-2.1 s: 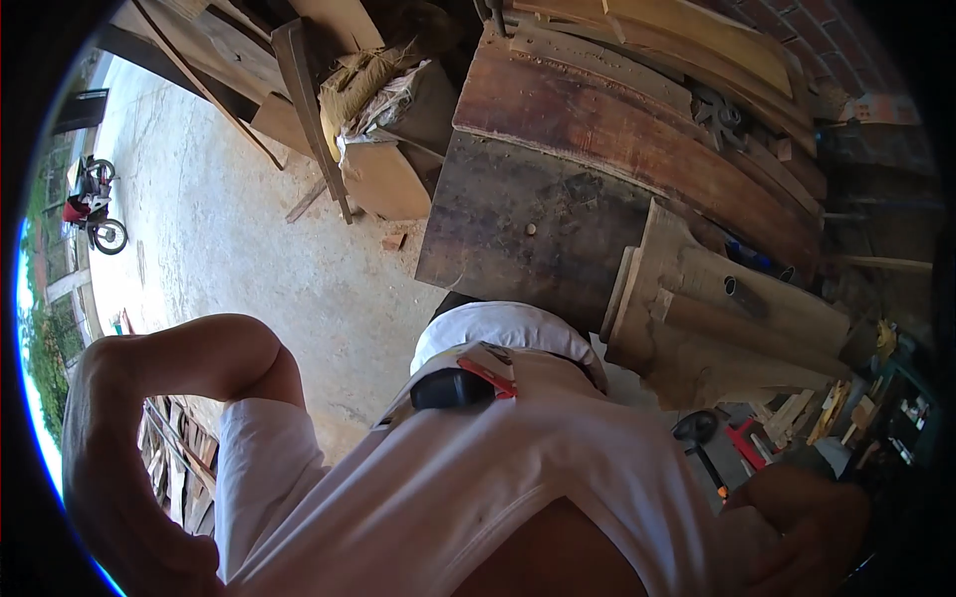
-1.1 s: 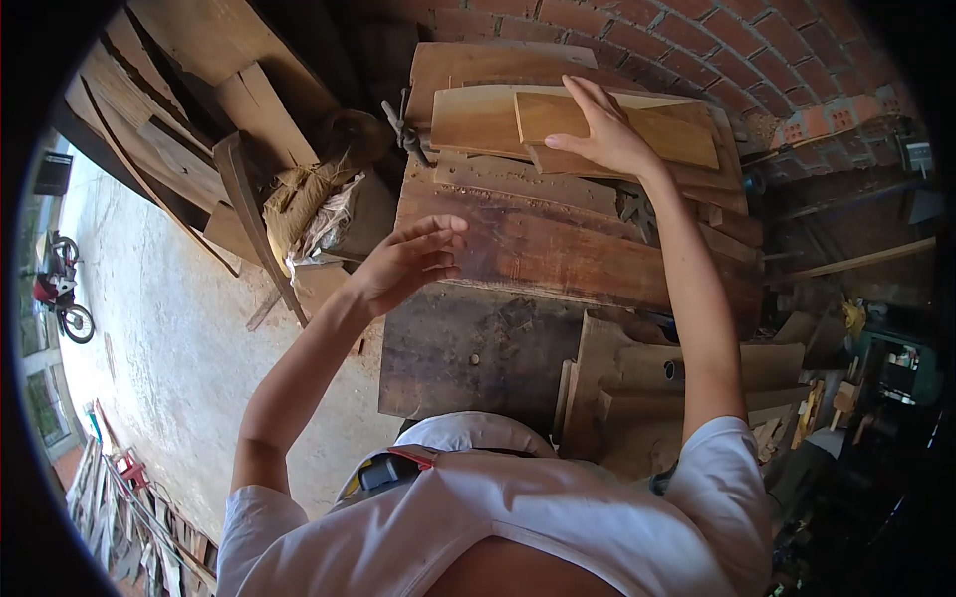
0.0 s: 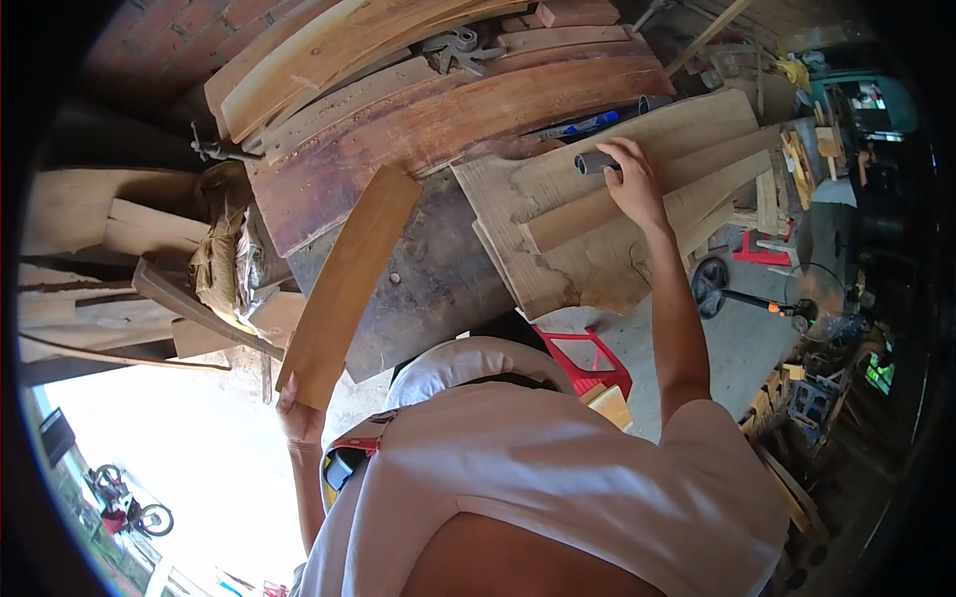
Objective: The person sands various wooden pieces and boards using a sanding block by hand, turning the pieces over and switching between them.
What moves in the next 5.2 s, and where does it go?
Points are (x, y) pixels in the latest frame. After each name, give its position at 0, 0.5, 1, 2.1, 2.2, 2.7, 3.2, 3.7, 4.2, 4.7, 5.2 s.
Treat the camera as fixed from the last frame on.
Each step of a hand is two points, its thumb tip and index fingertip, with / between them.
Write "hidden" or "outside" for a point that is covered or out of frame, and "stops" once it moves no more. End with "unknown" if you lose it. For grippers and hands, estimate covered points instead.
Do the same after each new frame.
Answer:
short wide yellowish wooden board: (345, 284) (381, 150) (371, 31) (350, 16) stops
small dark gray sanding block: (595, 161) (593, 164) (594, 164) (623, 142) (651, 140) (695, 182) (705, 205) (718, 170) (703, 151) (707, 156) (673, 162)
long narrow wooden slat: (665, 178) (665, 178) (665, 178) (665, 178) (665, 178) (667, 177) (679, 170) (594, 197) (574, 210) (571, 207) (564, 215)
left hand: (291, 377)/(301, 345) (294, 229)/(317, 201) (245, 108)/(267, 96) (533, 264)/(509, 221) (552, 270)/(526, 221) (571, 245)/(564, 200) (575, 245)/(560, 211) (437, 325)/(402, 295) (382, 318)/(389, 307) stops
right hand: (611, 170)/(603, 146) (603, 169)/(588, 147) (606, 174)/(596, 149) (622, 157)/(631, 134) (645, 152)/(660, 131) (703, 186)/(699, 169) (707, 207)/(700, 199) (723, 176)/(728, 162) (700, 161)/(717, 140) (699, 158)/(708, 140) (674, 181)/(676, 158)

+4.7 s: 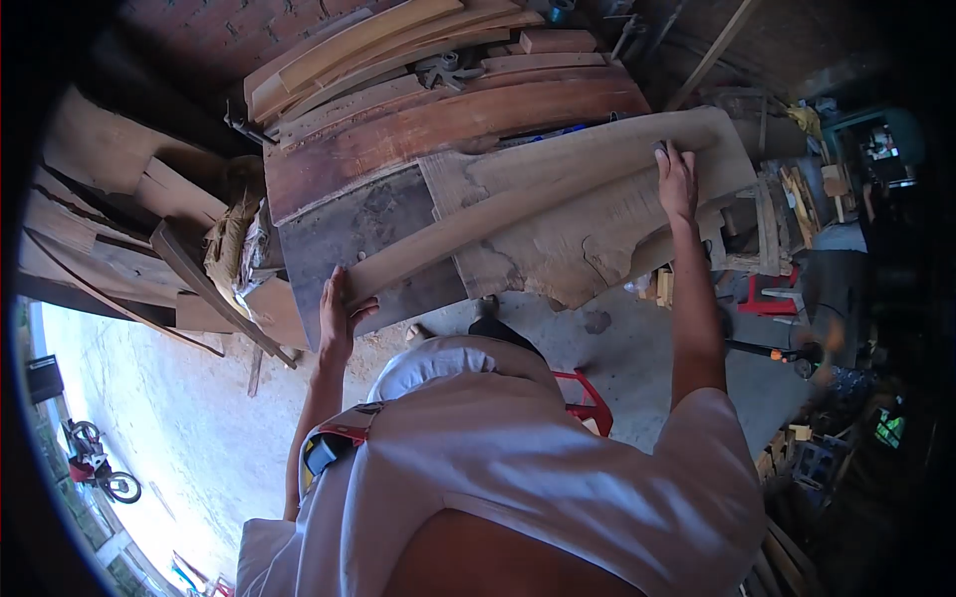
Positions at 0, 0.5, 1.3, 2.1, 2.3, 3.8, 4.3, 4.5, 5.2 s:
small dark gray sanding block: (665, 152) (622, 153) (604, 163) (419, 238) (507, 202) (619, 157) (663, 140) (608, 154) (635, 176)
long narrow wooden slat: (523, 199) (512, 204) (496, 212) (487, 212) (486, 215) (524, 211) (529, 207) (541, 199) (553, 217)
left hand: (332, 272)/(351, 273) (334, 267)/(351, 274) (328, 264)/(355, 269) (321, 268)/(359, 268) (324, 268)/(360, 269) (377, 320)/(365, 277) (357, 335)/(343, 290) (366, 326)/(368, 282) (409, 314)/(401, 269)
right hand: (656, 154)/(666, 138) (625, 172)/(624, 148) (594, 187)/(604, 157) (446, 261)/(434, 229) (496, 231)/(501, 201) (619, 180)/(620, 154) (660, 163)/(663, 138) (633, 178)/(628, 150) (643, 203)/(646, 175)

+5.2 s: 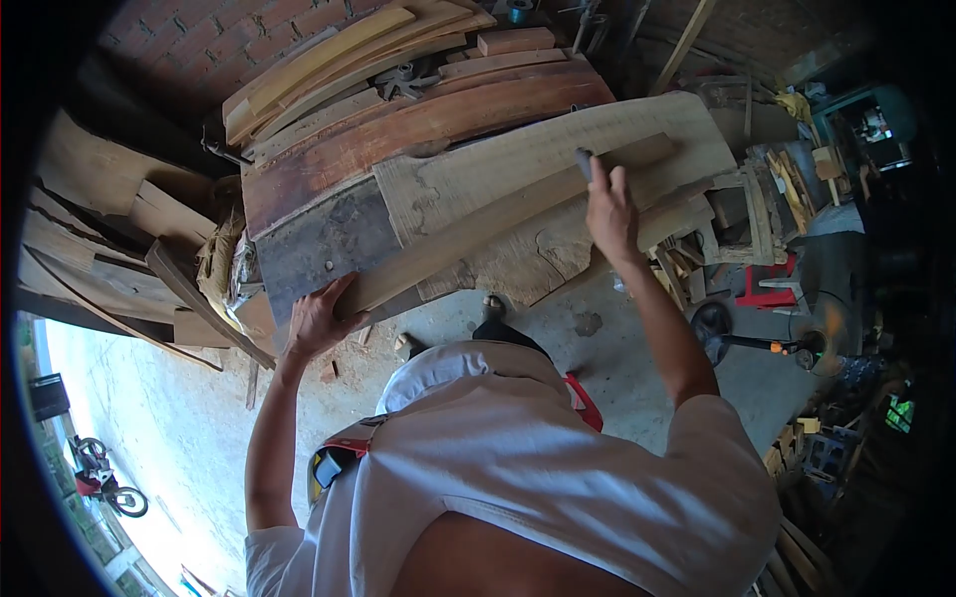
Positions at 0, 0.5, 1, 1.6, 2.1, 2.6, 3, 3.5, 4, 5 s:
small dark gray sanding block: (586, 164) (572, 166) (608, 148) (333, 282) (309, 279) (387, 236) (518, 191) (548, 170) (553, 158) (646, 143)
long narrow wooden slat: (500, 213) (515, 196) (474, 218) (454, 224) (424, 233) (422, 232) (431, 231) (453, 222) (467, 216) (493, 208)
left hand: (363, 318)/(354, 274) (376, 280)/(368, 239) (288, 279)/(270, 264) (255, 291)/(290, 273) (249, 297)/(283, 273) (249, 295)/(281, 271) (249, 299)/(278, 274) (277, 292)/(273, 272) (379, 283)/(369, 236) (374, 278)/(370, 236)
right hand: (597, 191)/(597, 161) (594, 194)/(588, 162) (616, 171)/(617, 145) (371, 292)/(354, 265) (335, 301)/(322, 271) (390, 268)/(389, 234) (509, 217)/(519, 187) (549, 195)/(555, 168) (561, 184)/(564, 155) (650, 165)/(654, 140)

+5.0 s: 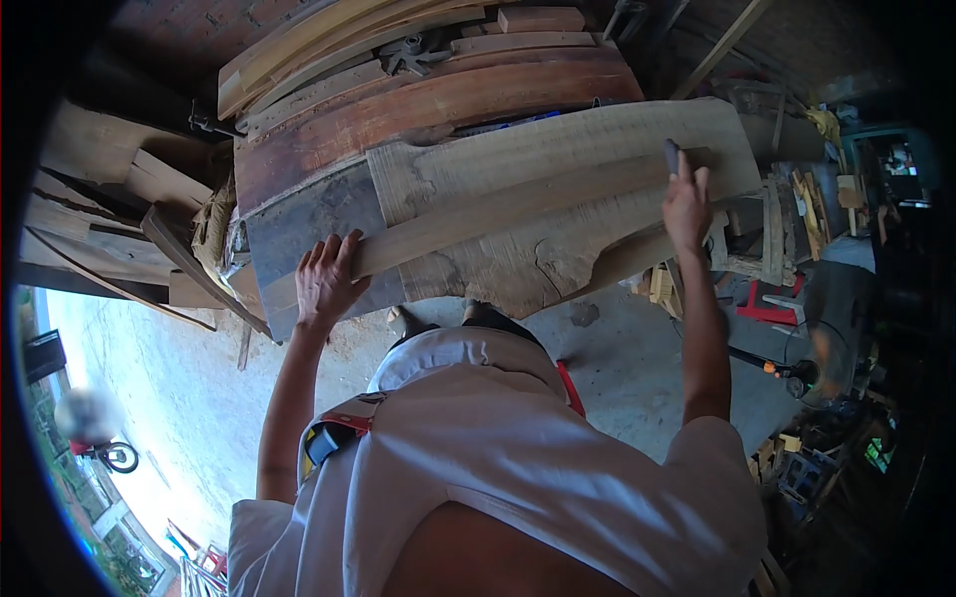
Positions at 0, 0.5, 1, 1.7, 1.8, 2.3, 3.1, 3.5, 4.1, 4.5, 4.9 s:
small dark gray sanding block: (672, 157) (702, 158) (716, 160) (617, 174) (666, 161) (691, 156) (620, 173) (630, 171) (655, 166) (493, 210) (547, 195)
long narrow wooden slat: (493, 210) (500, 208) (504, 207) (492, 212) (491, 210) (492, 210) (491, 213) (493, 211) (490, 213) (474, 217) (451, 223)
left hand: (360, 276)/(357, 233) (360, 277)/(358, 234) (361, 277)/(358, 235) (361, 275)/(358, 234) (360, 275)/(358, 235) (361, 275)/(357, 236) (360, 275)/(357, 236) (360, 276)/(357, 235) (361, 276)/(357, 237) (364, 277)/(358, 233) (304, 297)/(306, 253)
right hand: (673, 181)/(682, 155) (695, 180)/(706, 157) (701, 180)/(713, 157) (638, 198)/(644, 165) (673, 187)/(680, 159) (689, 181)/(698, 155) (641, 198)/(645, 165) (643, 200)/(651, 166) (666, 195)/(674, 164) (528, 239)/(518, 202) (545, 227)/(553, 194)

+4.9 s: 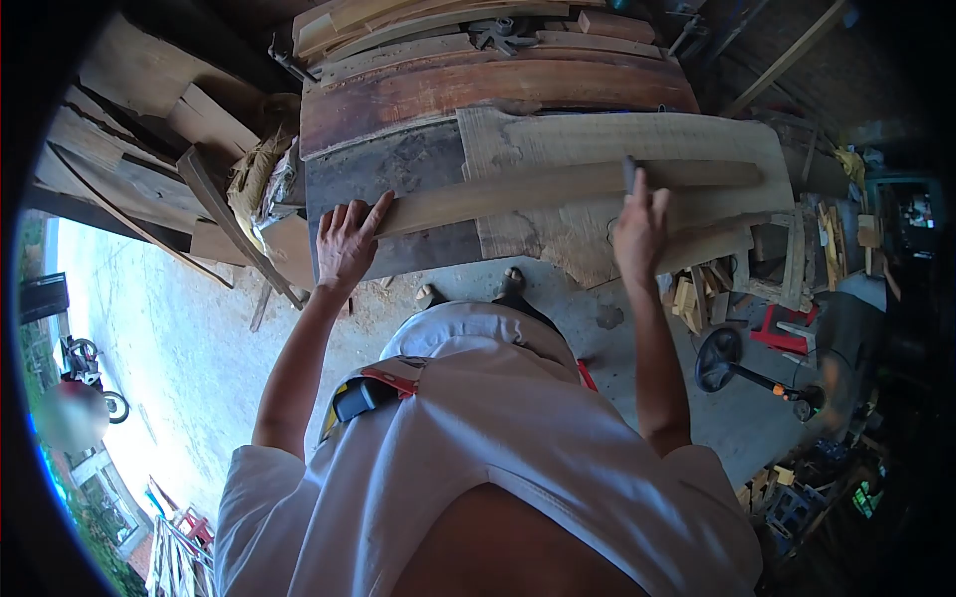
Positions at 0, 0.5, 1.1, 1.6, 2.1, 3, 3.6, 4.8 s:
small dark gray sanding block: (630, 175) (464, 207) (483, 189) (360, 251) (337, 255) (621, 140) (643, 146) (667, 140)
long narrow wooden slat: (538, 187) (530, 186) (522, 183) (513, 186) (530, 181) (555, 171) (578, 168) (559, 185)
left hand: (371, 238)/(389, 189) (374, 281)/(394, 234) (328, 262)/(349, 238) (294, 242)/(350, 233) (291, 243)/(345, 230) (357, 226)/(343, 201) (467, 226)/(455, 178) (459, 191)/(434, 202)
right hand: (625, 203)/(636, 174) (498, 230)/(492, 193) (531, 211)/(507, 177) (415, 238)/(377, 233) (363, 261)/(337, 261) (642, 159)/(624, 136) (676, 150)/(663, 131) (681, 157)/(680, 138)

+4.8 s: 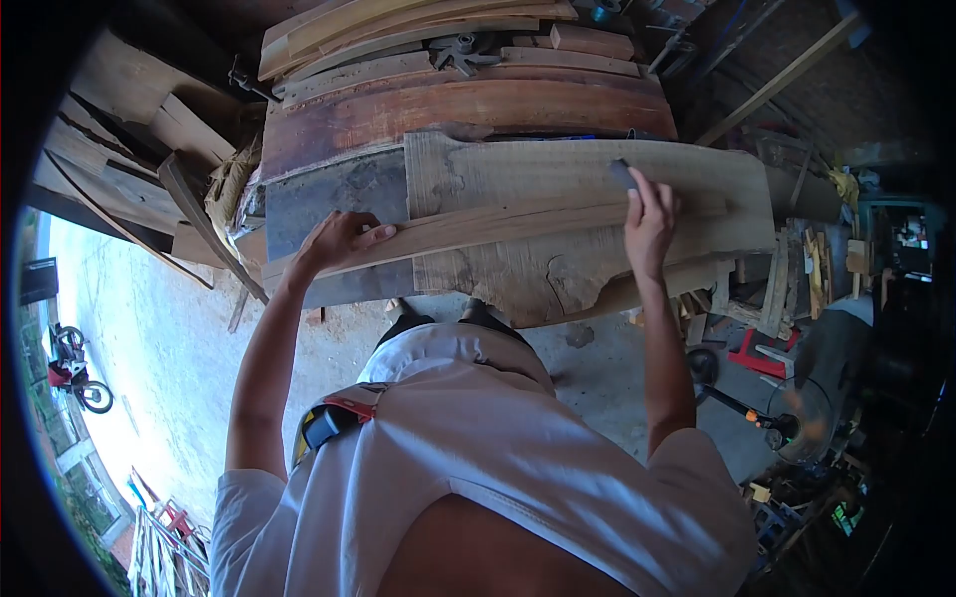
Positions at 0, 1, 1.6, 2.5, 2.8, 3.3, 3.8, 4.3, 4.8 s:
small dark gray sanding block: (623, 175) (573, 200) (571, 202) (585, 197) (329, 258) (254, 279) (268, 278) (395, 221) (508, 206)
long narrow wooden slat: (500, 222) (497, 222) (514, 218) (450, 228) (449, 228) (408, 236) (430, 232) (446, 230) (459, 228)
left hand: (392, 232)/(376, 237) (339, 275)/(336, 233) (342, 275)/(340, 231) (249, 253)/(274, 240) (246, 251)/(285, 239) stops
right hand: (637, 194)/(637, 173) (592, 227)/(586, 199) (608, 219)/(601, 192) (596, 218)/(590, 191) (372, 255)/(348, 240) (287, 274)/(264, 266) (299, 273)/(277, 265) (422, 240)/(403, 219) (525, 225)/(512, 201)

